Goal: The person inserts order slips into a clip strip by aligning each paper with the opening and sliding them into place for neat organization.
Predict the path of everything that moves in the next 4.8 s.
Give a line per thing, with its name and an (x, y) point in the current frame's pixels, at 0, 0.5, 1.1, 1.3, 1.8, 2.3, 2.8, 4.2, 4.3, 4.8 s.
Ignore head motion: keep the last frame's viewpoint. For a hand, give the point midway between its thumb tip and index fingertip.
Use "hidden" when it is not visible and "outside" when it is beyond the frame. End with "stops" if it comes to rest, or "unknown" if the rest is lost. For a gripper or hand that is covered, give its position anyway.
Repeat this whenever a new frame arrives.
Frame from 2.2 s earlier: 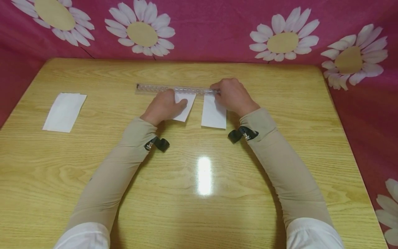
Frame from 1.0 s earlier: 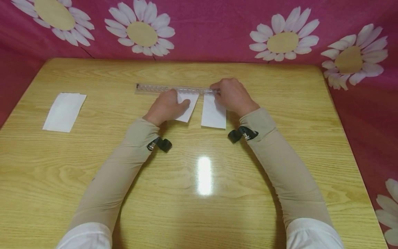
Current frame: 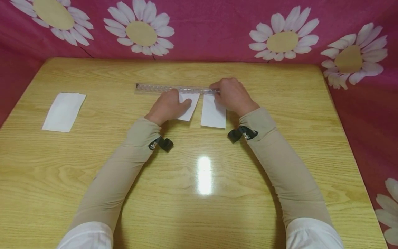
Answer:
left hand: (189, 104) (189, 104) (190, 102) (191, 103) (192, 103) (194, 105) (187, 105) (102, 85) (96, 86) (75, 101)

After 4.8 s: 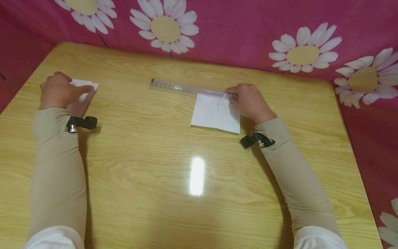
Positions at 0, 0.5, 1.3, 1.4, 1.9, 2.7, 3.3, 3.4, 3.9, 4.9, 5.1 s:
white paper order slip: (75, 98) (75, 98) (74, 98) (74, 98) (74, 92) (95, 86) (107, 85) (109, 86) (113, 85) (125, 89) (127, 91)
left hand: (88, 90) (85, 98) (83, 91) (83, 91) (81, 85) (101, 77) (113, 78) (114, 78) (118, 79) (126, 85) (129, 86)

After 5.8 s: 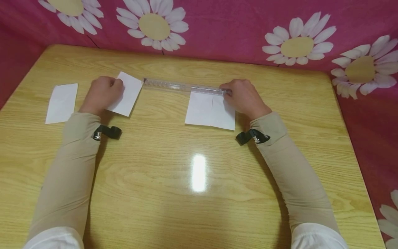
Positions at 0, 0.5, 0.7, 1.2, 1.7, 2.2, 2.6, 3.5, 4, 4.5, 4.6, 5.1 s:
white paper order slip: (125, 93) (129, 95) (129, 95) (133, 96) (135, 97) (137, 97) (139, 97) (140, 97) (141, 98) (144, 98) stops
left hand: (127, 88) (131, 91) (133, 92) (134, 92) (136, 92) (138, 92) (140, 92) (139, 94) (141, 94) (144, 94) stops

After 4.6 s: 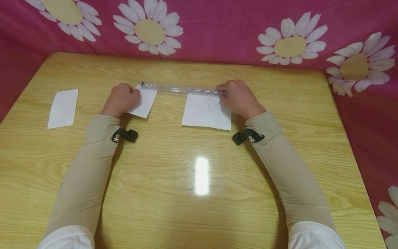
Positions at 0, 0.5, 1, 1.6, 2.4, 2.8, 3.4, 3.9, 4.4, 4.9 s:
white paper order slip: (142, 101) (144, 101) (146, 102) (149, 102) (152, 101) (153, 102) (156, 102) (157, 102) stops
left hand: (141, 97) (144, 98) (147, 98) (149, 98) (152, 99) (154, 98) (156, 99) (156, 98) (158, 98) (160, 98)

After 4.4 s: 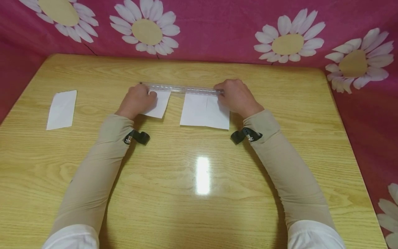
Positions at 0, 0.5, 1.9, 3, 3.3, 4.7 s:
white paper order slip: (157, 102) (158, 103) (162, 102) (165, 102) (165, 102) (170, 102)
left hand: (156, 98) (158, 98) (162, 99) (165, 98) (166, 98) (170, 98)

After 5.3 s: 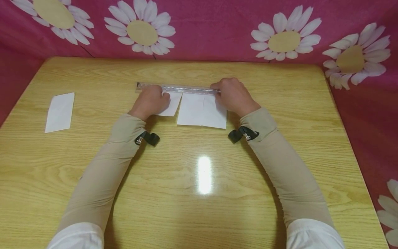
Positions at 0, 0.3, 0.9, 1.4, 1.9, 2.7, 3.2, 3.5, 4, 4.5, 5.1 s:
left hand: (169, 98) (169, 97) (170, 100) (166, 102) (140, 94) (101, 91) (80, 91) (71, 97) (63, 105) stops

